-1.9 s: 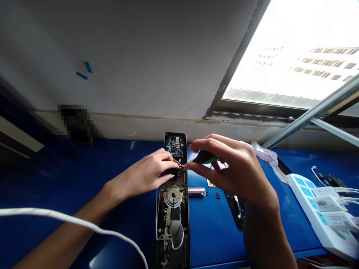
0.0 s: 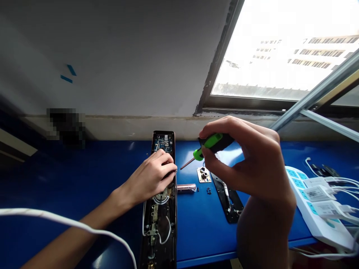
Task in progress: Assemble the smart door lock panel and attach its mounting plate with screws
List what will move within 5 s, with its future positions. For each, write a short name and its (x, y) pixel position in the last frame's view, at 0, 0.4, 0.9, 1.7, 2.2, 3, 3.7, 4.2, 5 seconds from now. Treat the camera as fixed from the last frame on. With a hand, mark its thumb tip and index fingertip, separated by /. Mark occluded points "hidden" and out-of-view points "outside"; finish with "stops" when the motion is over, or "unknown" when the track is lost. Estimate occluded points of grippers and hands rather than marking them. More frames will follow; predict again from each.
green and black screwdriver: (206, 149) (228, 154) (224, 153) (156, 151) (150, 154) (166, 158) (164, 157) stops
left hand: (174, 172)/(176, 174) (189, 167)/(188, 174) (192, 165)/(192, 174) (148, 181)/(156, 167) (150, 183)/(158, 168) (153, 182)/(155, 167) (154, 187)/(153, 166) (153, 189)/(151, 165) (154, 190)/(152, 167)
right hand: (209, 150)/(202, 143) (228, 153)/(219, 145) (224, 155)/(214, 146) (157, 154)/(148, 138) (149, 157)/(141, 144) (160, 160)/(151, 153) (153, 157)/(150, 153) (160, 155)/(146, 148) (156, 157)/(151, 146)

